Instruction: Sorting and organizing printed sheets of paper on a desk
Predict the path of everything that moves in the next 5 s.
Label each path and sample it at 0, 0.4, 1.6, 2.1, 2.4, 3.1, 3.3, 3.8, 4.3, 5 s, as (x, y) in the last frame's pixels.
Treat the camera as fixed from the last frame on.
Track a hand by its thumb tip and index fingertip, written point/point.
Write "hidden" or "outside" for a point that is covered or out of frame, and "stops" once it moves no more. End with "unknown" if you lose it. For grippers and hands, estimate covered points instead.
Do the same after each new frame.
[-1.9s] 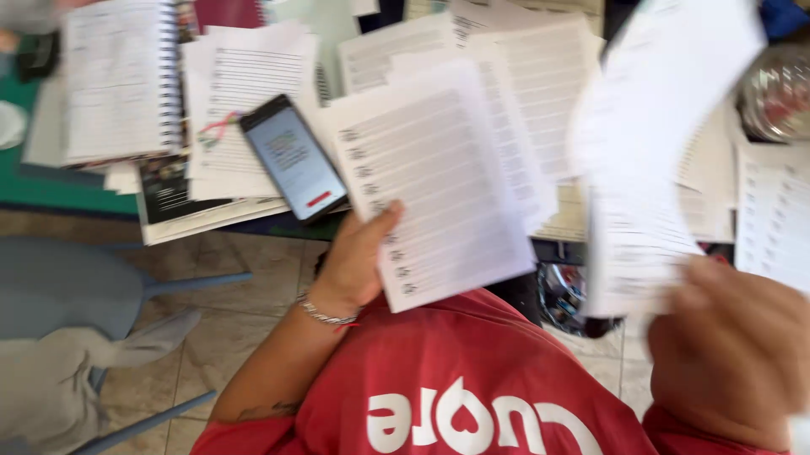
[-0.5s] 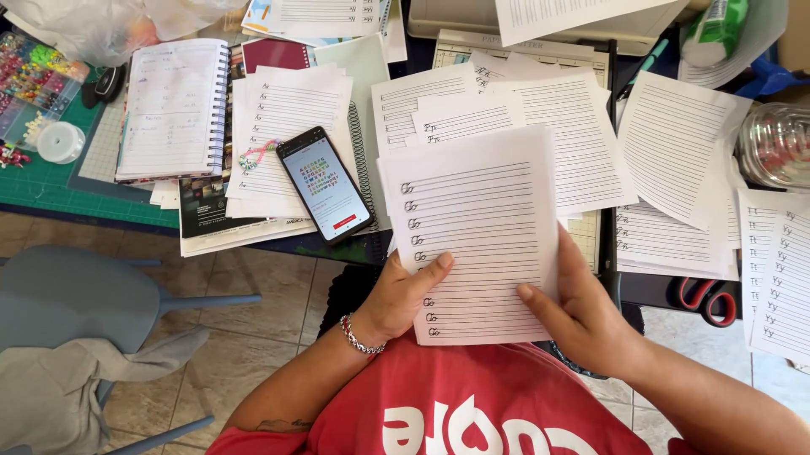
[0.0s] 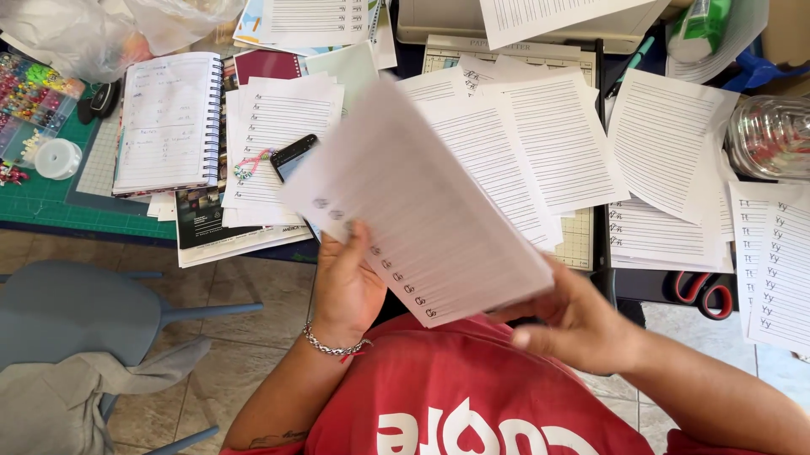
stack of cursive Gg practice sheets: (411, 209) (480, 277) (447, 259) (457, 250) (457, 251) (431, 263) (431, 263) (433, 268) (329, 245) (384, 258)
Gg practice sheet: hidden hidden hidden hidden hidden (528, 246) (530, 245) (548, 242) (530, 236) (518, 241)
left hand: (361, 224)/(354, 195) (358, 276)/(359, 241) (416, 300)/(433, 288) (423, 267)/(437, 240) (423, 263)/(429, 234) (398, 276)/(402, 250) (399, 275)/(403, 250) (390, 272)/(391, 245) (327, 256)/(329, 236) (348, 252)/(351, 220)
right hand: (517, 339)/(502, 249) (556, 318)/(539, 302) (512, 325)/(510, 306) (541, 297)/(526, 277) (526, 304)/(523, 293) (528, 289)/(523, 270) (526, 295)/(528, 272) (549, 294)/(551, 275) (576, 278)/(570, 262) (560, 288)/(556, 270)

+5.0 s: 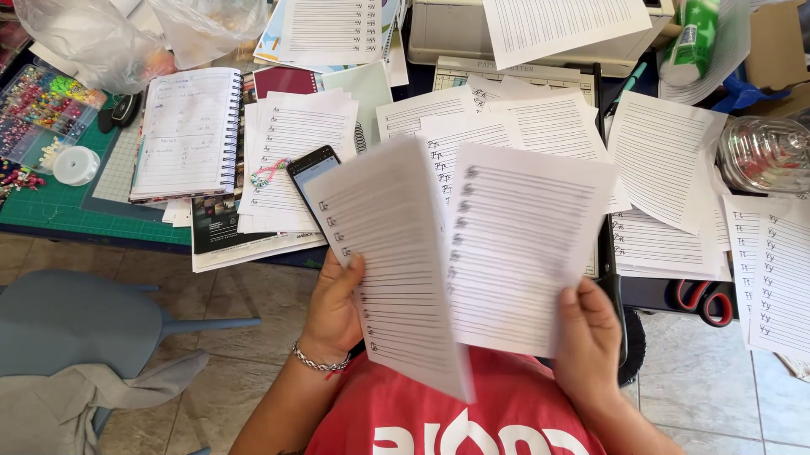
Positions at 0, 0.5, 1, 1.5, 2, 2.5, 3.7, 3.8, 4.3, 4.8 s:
stack of cursive Gg practice sheets: (392, 265) (405, 281) (384, 256) (376, 263) (370, 262) (357, 269) (27, 112) (24, 109) (206, 199) (145, 214)
Gg practice sheet: (521, 250) (451, 236) (385, 189) (376, 196) (377, 196) (361, 198) hidden hidden hidden (159, 219)
Ññ practice sheet: (485, 91) (485, 91) (485, 91) (515, 131) (514, 135) (513, 132) (576, 103) (581, 100) (517, 182) (529, 172)
left hand: (358, 259)/(360, 229) (368, 271)/(370, 243) (358, 245)/(364, 223) (356, 242)/(361, 217) (348, 240)/(357, 217) (335, 248)/(340, 226) (38, 145)/(51, 130) (26, 142)/(46, 123) (200, 209)/(205, 196) (181, 212)/(186, 177)
right hand: (563, 296)/(558, 279) (524, 362)/(488, 312) (520, 273)/(519, 215) (494, 112)/(508, 83) (477, 114)/(496, 84) (487, 115)/(507, 80) unknown

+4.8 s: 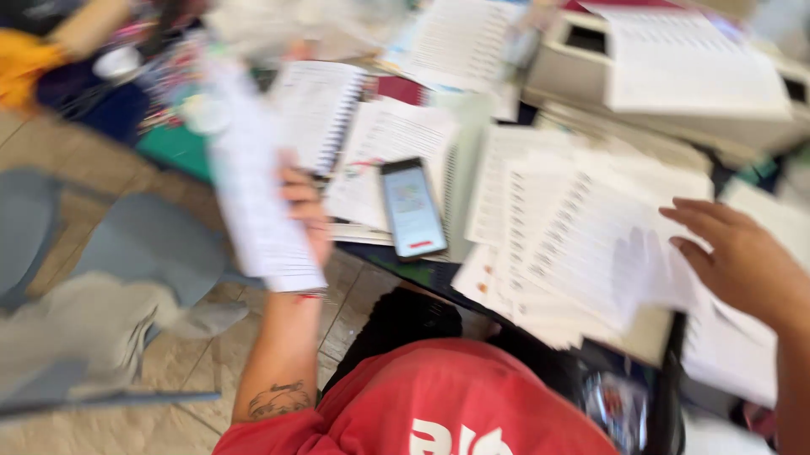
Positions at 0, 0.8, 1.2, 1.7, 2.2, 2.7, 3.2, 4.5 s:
stack of cursive Gg practice sheets: (247, 177) (299, 210) (288, 202) (301, 215) (290, 217) (267, 218) (313, 215) (288, 218)
Gg practice sheet: (256, 183) (303, 209) (301, 199) (306, 216) (296, 219) (275, 216) (315, 217) (291, 221)
Ññ practice sheet: (729, 349) (729, 349) (729, 349) (755, 364) (666, 291) (593, 232) (586, 232) hidden
Nn practice sheet: hidden hidden hidden hidden (748, 348) (748, 348) (736, 355) (580, 231)
left hand: (274, 183)/(288, 155) (329, 175)/(346, 145) (330, 174)/(350, 148) (329, 177)/(348, 152) (320, 183)/(337, 157) (306, 188)/(320, 164) (342, 183)/(360, 159) (312, 192)/(326, 167)
right hand: (680, 248)/(666, 215) (718, 384)/(697, 340) (752, 378)/(727, 361) (755, 380)/(744, 378) unknown

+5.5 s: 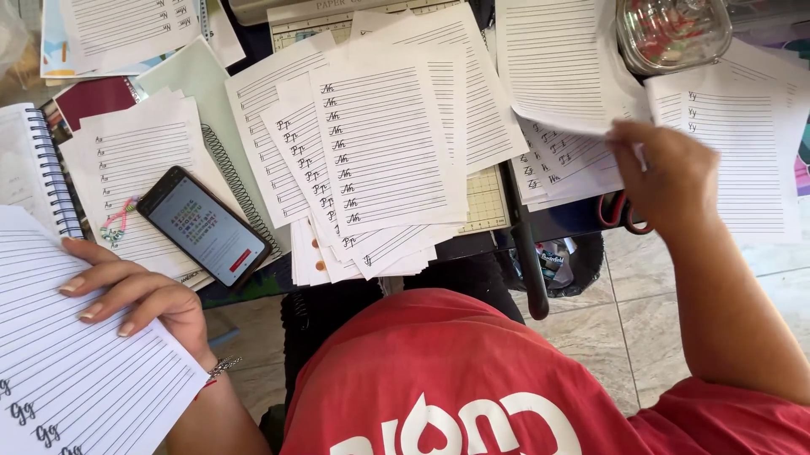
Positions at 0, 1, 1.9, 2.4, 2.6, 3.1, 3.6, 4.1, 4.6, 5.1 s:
stack of cursive Gg practice sheets: (70, 341) (43, 367) (85, 344) (78, 345) (71, 353) (47, 366) (136, 338) (128, 332) (84, 345) (25, 352)
Gg practice sheet: (76, 341) (50, 367) (91, 347) (84, 349) (78, 354) (55, 366) (141, 343) (134, 340) (90, 345) (42, 340)
Mm practice sheet: (576, 124) (366, 149) (325, 139) stops
cursive Tt practice sheet: (576, 158) (576, 158) (576, 142) (613, 81) (562, 54) (400, 136) (403, 146) stops
Ss practice sheet: hidden hidden hidden (564, 154) (564, 154) (564, 154) (588, 143) (598, 144) (584, 145) (596, 129)
left hand: (79, 279)/(67, 244) (49, 313)/(33, 281) (79, 287)/(70, 249) (81, 288)/(70, 250) (75, 296)/(62, 258) (67, 310)/(52, 275) (103, 288)/(90, 243) (103, 286)/(98, 241) (94, 283)/(76, 245) (85, 293)/(72, 258)
right hand: (618, 137)/(615, 132) (443, 204)/(407, 169) (574, 177)/(557, 166) (712, 69)/(696, 74) (585, 117)/(573, 113) (449, 205)/(420, 188) (574, 203)/(542, 168) (571, 192)/(561, 184) (582, 181)/(572, 179) (619, 163)/(595, 164)

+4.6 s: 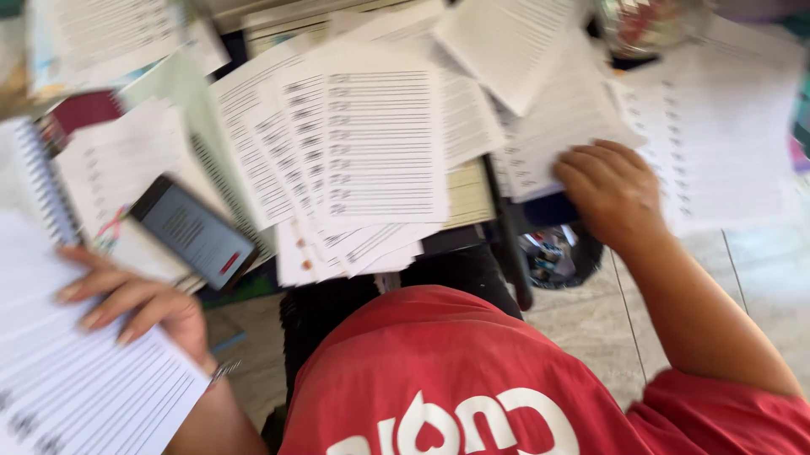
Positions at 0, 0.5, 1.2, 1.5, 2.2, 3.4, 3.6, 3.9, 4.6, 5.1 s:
stack of cursive Gg practice sheets: (73, 348) (18, 356) (104, 329) hidden hidden hidden hidden hidden (130, 329) (131, 335)
Gg practice sheet: (78, 348) (34, 344) (106, 333) hidden hidden hidden hidden hidden (135, 335) (137, 343)
Ss practice sheet: (557, 133) (574, 115) (577, 174) (594, 172) (746, 154) (777, 124) (780, 121) (797, 118) (783, 116) (783, 116)
Rr practice sheet: hidden hidden hidden hidden (559, 113) (559, 113) (559, 113) (559, 113) (559, 113) (553, 131)
left hand: (82, 288)/(62, 251) (76, 298)/(59, 264) (89, 299)/(76, 253) (109, 285)/(91, 244) (125, 269)/(112, 224) (117, 268)/(105, 247) (116, 270)/(106, 244) (116, 272)/(108, 239) (109, 258)/(104, 232) (106, 286)/(100, 244)
right hand: (564, 170)/(554, 168) (599, 150)/(576, 152) (574, 226)/(570, 224) (595, 233)/(573, 225) (742, 231)/(730, 228) (796, 210)/(772, 176) (799, 211)/(775, 175) (794, 198)/(775, 165) (592, 174)/(581, 140) (574, 174)/(555, 155)

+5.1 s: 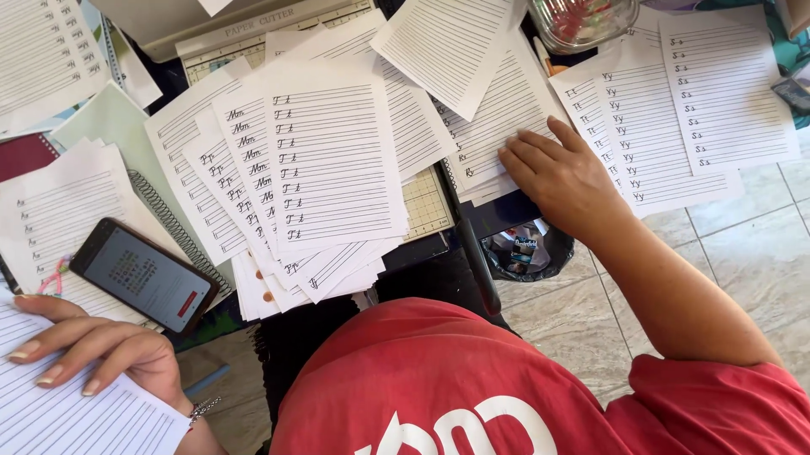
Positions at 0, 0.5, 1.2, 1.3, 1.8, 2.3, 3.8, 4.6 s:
stack of cursive Gg practice sheets: (66, 394) (72, 393) outside outside outside (12, 398) (177, 228) (134, 297)
Gg practice sheet: (73, 402) (78, 397) outside outside outside (24, 393) hidden (136, 304)
Rr practice sheet: (500, 126) (500, 124) (523, 137) (530, 136) (549, 153) (554, 181) (566, 165) (596, 157)
left hand: (32, 345)/(17, 301) (25, 351)/(10, 302) (31, 339)/(13, 304) (27, 342)/(11, 308) (35, 342)/(18, 310) (47, 337)/(28, 304) (155, 279)/(119, 240) (148, 263)/(157, 244)
right hand: (521, 167)/(501, 151) (512, 166)/(494, 155) (556, 190)/(530, 195) (570, 200)/(532, 198) (589, 202)/(593, 188) (578, 226)/(652, 200) (568, 230)/(586, 208) (600, 225)/(618, 209)

